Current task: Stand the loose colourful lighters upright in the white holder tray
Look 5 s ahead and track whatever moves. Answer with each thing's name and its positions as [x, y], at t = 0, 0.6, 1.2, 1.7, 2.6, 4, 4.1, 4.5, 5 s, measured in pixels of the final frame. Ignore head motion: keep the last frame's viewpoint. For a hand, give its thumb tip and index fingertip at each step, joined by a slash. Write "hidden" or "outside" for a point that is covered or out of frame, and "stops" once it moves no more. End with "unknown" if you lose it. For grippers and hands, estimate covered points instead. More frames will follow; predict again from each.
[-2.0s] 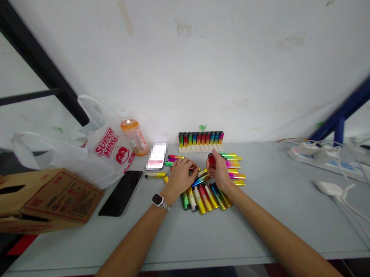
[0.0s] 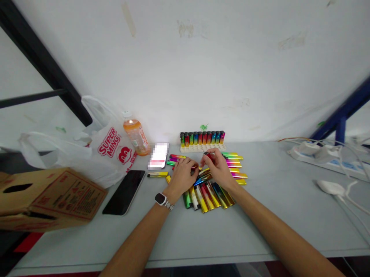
red and gold lighter: [208, 157] [195, 138] [190, 141] stops
silver and gold lighter: hidden [205, 171] [205, 171] [205, 171] [199, 159] [191, 166] [191, 166] [191, 164] [199, 167]
left hand: [198, 168]/[198, 168] [197, 169]/[197, 169] [197, 170]/[197, 169] [196, 169]/[197, 169] [203, 161]/[200, 155] [200, 160]/[191, 173] [199, 159]/[190, 172] [197, 161]/[192, 172] [197, 160]/[201, 171]
right hand: [204, 157]/[205, 156] [193, 140]/[194, 137] [190, 139]/[190, 138] [199, 157]/[197, 155] [201, 167]/[202, 168] [204, 166]/[206, 173] [204, 166]/[206, 173] [204, 166]/[206, 174] [201, 161]/[204, 168]

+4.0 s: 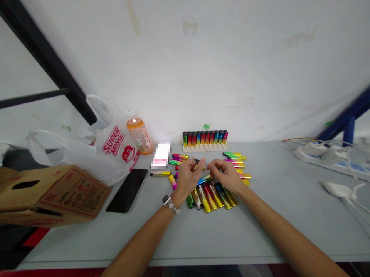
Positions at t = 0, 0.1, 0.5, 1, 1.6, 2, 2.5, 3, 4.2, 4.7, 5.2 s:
silver and gold lighter: [195, 165] [195, 165] [195, 163] [203, 166] [203, 139] [199, 139] stops
magenta and gold lighter: hidden hidden hidden hidden [197, 166] [197, 167] [198, 167] [197, 157] [195, 164] stops
left hand: [204, 159]/[194, 172] [203, 159]/[194, 172] [200, 161]/[195, 171] [201, 159]/[205, 170] [194, 160]/[197, 157] [193, 167]/[195, 164] [195, 169]/[194, 166] [203, 157]/[201, 156] [193, 153]/[197, 173] [197, 154]/[199, 172] [197, 154]/[199, 172]
right hand: [208, 165]/[209, 173] [208, 165]/[209, 173] [208, 166]/[210, 174] [205, 161]/[207, 167] [201, 139]/[201, 136] [197, 137]/[196, 137] [200, 140]/[197, 135] [206, 151]/[204, 152] [210, 155]/[207, 163] stops

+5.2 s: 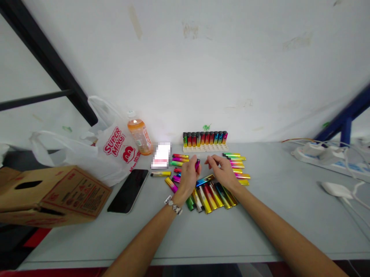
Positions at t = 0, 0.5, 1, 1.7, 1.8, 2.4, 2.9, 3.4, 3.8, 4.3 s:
magenta and gold lighter: [197, 165] [198, 166] [201, 165] [203, 141] stops
blue and gold lighter: [205, 180] [205, 180] [205, 180] [206, 178] [206, 177] [205, 168] [202, 160] [193, 161] stops
left hand: [197, 154]/[199, 172] [197, 156]/[199, 172] [196, 153]/[204, 164] [210, 180]/[205, 177] [210, 180]/[205, 177] [209, 170]/[204, 169] [203, 155]/[202, 158] [201, 156]/[201, 166] [201, 159]/[198, 170] [203, 158]/[199, 171]
right hand: [208, 157]/[205, 165] [207, 158]/[205, 164] [204, 158]/[204, 156] [203, 137]/[202, 137] [204, 138]/[202, 137] [206, 146]/[204, 142] [206, 157]/[208, 169] [208, 159]/[208, 171] [206, 161]/[207, 174] [207, 161]/[206, 175]

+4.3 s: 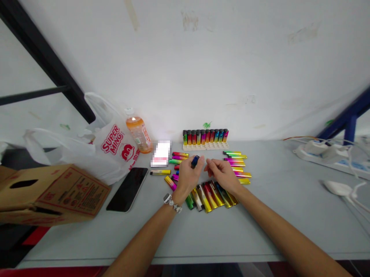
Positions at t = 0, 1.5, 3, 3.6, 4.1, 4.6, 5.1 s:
blue and gold lighter: [195, 162] [208, 138] stops
green and gold lighter: [237, 156] [237, 156] hidden hidden [218, 151] [218, 149] [225, 156]
left hand: [203, 157]/[199, 169] [210, 163]/[211, 158] [213, 167]/[213, 166] [217, 168]/[214, 166] [211, 165]/[211, 168] [209, 163]/[210, 165] [207, 163]/[208, 167]
right hand: [207, 160]/[206, 173] [209, 136]/[208, 134] [223, 152]/[218, 149] [221, 157]/[216, 152] [217, 157]/[215, 154] [214, 140]/[214, 142] [222, 147]/[219, 162]

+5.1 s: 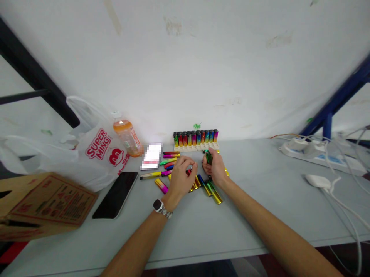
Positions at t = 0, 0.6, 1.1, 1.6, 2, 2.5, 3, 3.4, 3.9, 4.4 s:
green and gold lighter: [209, 157] [208, 159] [208, 159] [205, 158] [205, 140] stops
right hand: [208, 148]/[206, 163] [212, 147]/[205, 164] [208, 151]/[206, 164] [204, 147]/[199, 151] [201, 137]/[203, 136] [201, 137]/[202, 136] [209, 145]/[205, 137] [208, 153]/[207, 151] [199, 146]/[204, 145] [205, 146]/[201, 160]

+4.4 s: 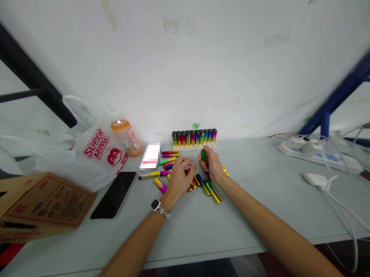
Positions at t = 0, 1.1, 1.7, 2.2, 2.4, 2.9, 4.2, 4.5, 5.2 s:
green and gold lighter: [204, 155] [203, 155] [202, 160] [203, 154] [208, 144] [206, 137] stops
silver and gold lighter: [217, 175] [217, 175] [217, 175] [217, 175] [217, 175] [217, 175] [210, 174] [205, 164] [203, 156]
right hand: [204, 145]/[200, 159] [195, 151]/[201, 156] [196, 158]/[200, 165] [198, 151]/[198, 149] [203, 143]/[204, 141] [207, 135]/[206, 133] [201, 156]/[202, 153] [198, 145]/[199, 147] [201, 147]/[204, 149]

